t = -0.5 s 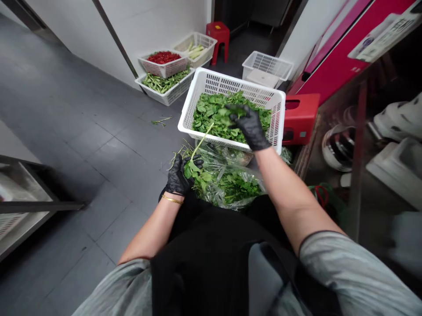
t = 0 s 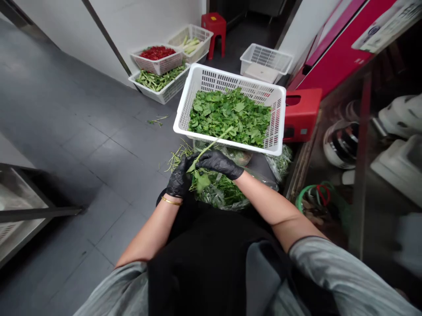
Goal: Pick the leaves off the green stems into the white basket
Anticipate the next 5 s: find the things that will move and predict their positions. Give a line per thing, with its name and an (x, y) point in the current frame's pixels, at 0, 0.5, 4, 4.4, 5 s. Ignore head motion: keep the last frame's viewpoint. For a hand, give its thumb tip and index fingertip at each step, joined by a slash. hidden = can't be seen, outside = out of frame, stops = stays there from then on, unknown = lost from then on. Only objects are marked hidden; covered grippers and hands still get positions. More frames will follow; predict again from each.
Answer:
left hand: (196, 168)/(191, 158) (201, 173)/(199, 171) (198, 144)/(198, 144) (200, 148)/(202, 148) (204, 151)/(207, 151)
right hand: (193, 168)/(196, 167) (214, 152)/(220, 157) (238, 194)/(234, 186) (235, 179)/(232, 176) (236, 185)/(231, 176)

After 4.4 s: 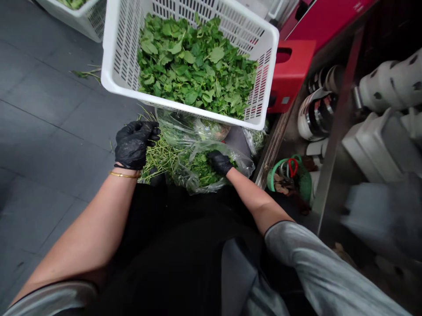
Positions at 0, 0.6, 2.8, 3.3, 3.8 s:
bunch of leafy green stems: (207, 166) (206, 163) hidden (233, 157) (203, 179)
left hand: (154, 123)/(158, 124) (161, 128)/(165, 128) (167, 134)/(170, 135) (185, 160)/(181, 153) (214, 184)/(212, 166)

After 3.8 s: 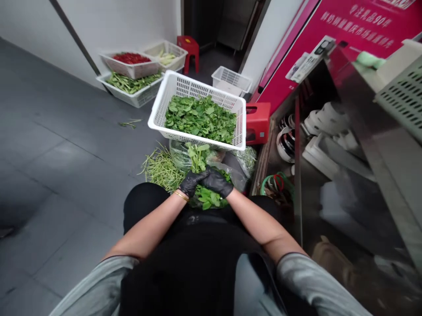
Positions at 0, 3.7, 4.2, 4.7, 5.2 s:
bunch of leafy green stems: (203, 176) (173, 182) (172, 184) (177, 183) (168, 180)
right hand: (195, 177)/(193, 171) (179, 161)/(185, 157) (180, 158)/(177, 160) (190, 153)/(185, 156) (185, 164)/(185, 170)

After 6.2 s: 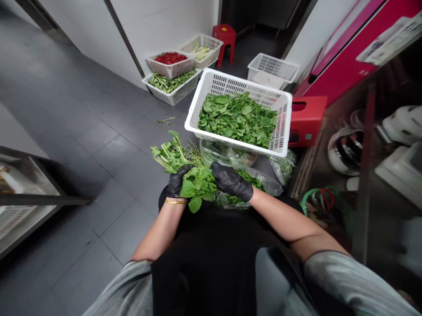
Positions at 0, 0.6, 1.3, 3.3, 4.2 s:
bunch of leafy green stems: (186, 173) (173, 160) (183, 166) (190, 164) (201, 170)
left hand: (189, 166)/(187, 164) (182, 156)/(176, 148) (189, 161)/(186, 154) (200, 160)/(198, 156) unknown
right hand: (212, 177)/(206, 177) (217, 127)/(219, 125) (187, 150)/(195, 157) unknown

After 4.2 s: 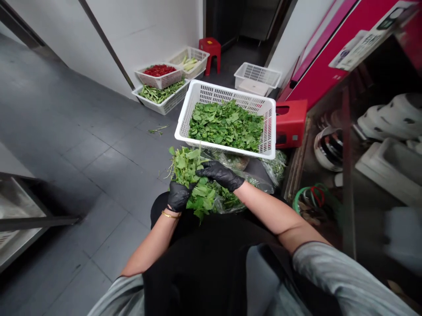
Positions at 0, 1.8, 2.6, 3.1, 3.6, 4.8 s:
bunch of leafy green stems: (193, 180) hidden (173, 179) (177, 183) (178, 184) (187, 188)
right hand: (197, 169)/(200, 170) (193, 172)/(194, 177) (199, 160)/(201, 165) (187, 162)/(190, 165) (181, 170)/(191, 172) (189, 173)/(190, 173)

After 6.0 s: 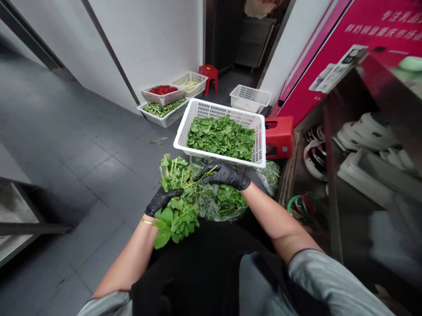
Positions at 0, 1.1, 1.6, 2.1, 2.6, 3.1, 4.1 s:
bunch of leafy green stems: (175, 198) (169, 198) (175, 196) (178, 198) (178, 190) (184, 199) (166, 179)
left hand: (184, 192)/(180, 186) (179, 190)/(175, 185) (182, 190)/(181, 187) (181, 187)/(184, 181) (189, 192)/(180, 179) (194, 199)/(189, 185) (172, 175)/(167, 171)
right hand: (200, 183)/(195, 179) (221, 156)/(226, 161) (189, 196)/(199, 193) (190, 196)/(194, 195) (187, 208)/(199, 207) (193, 208)/(193, 210) (170, 177)/(173, 175)

